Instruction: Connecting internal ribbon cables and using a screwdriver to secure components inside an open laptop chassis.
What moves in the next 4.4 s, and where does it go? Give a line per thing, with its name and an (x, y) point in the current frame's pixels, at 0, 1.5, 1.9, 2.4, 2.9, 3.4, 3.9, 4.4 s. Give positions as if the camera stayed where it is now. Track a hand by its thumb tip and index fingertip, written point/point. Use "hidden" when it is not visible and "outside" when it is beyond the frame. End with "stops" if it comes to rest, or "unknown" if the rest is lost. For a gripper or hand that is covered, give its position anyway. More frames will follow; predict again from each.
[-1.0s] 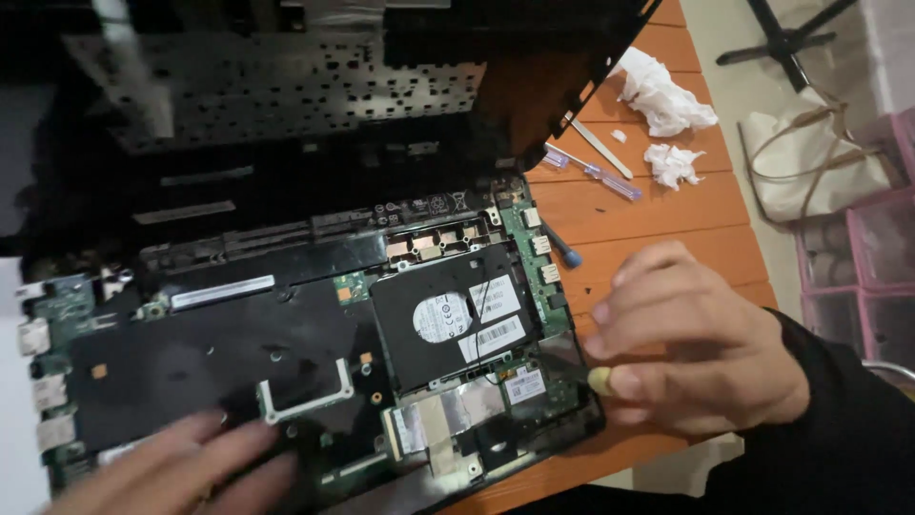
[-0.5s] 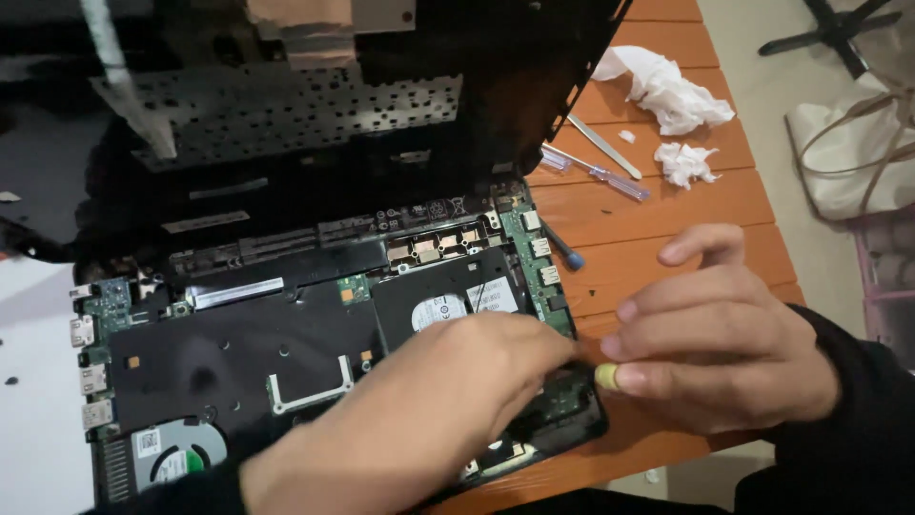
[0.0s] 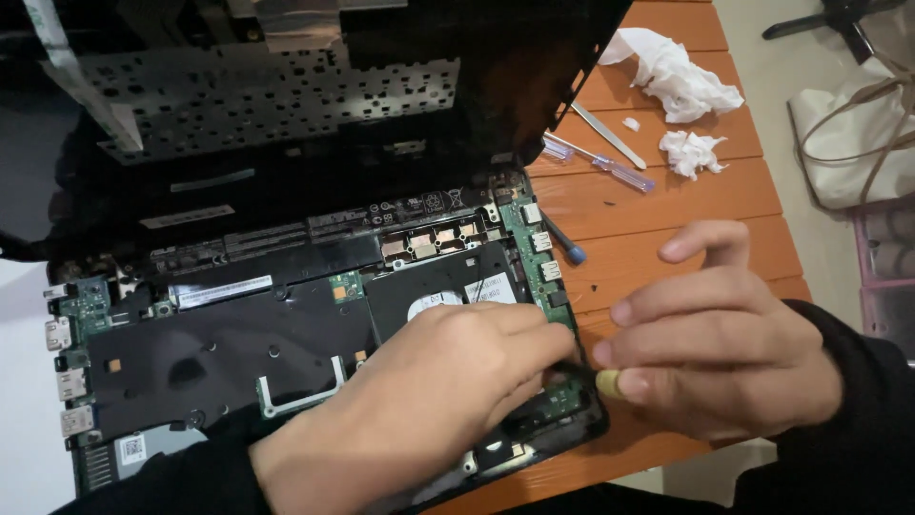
black screwdriver with yellow cap: (590, 378) (589, 360) (591, 359) hidden hidden hidden hidden hidden
left hand: (558, 376)/(538, 378) (541, 345)/(530, 359) (532, 346)/(526, 365) (401, 395)/(418, 327) outside/(197, 455) outside/(212, 454) outside/(217, 454) outside/(224, 453)
right hand: (630, 378)/(623, 385) (608, 371)/(620, 358) (638, 369)/(611, 343) (592, 375)/(603, 351) (642, 357)/(599, 362) (567, 356)/(603, 362) (564, 354)/(606, 368) (569, 346)/(599, 367)

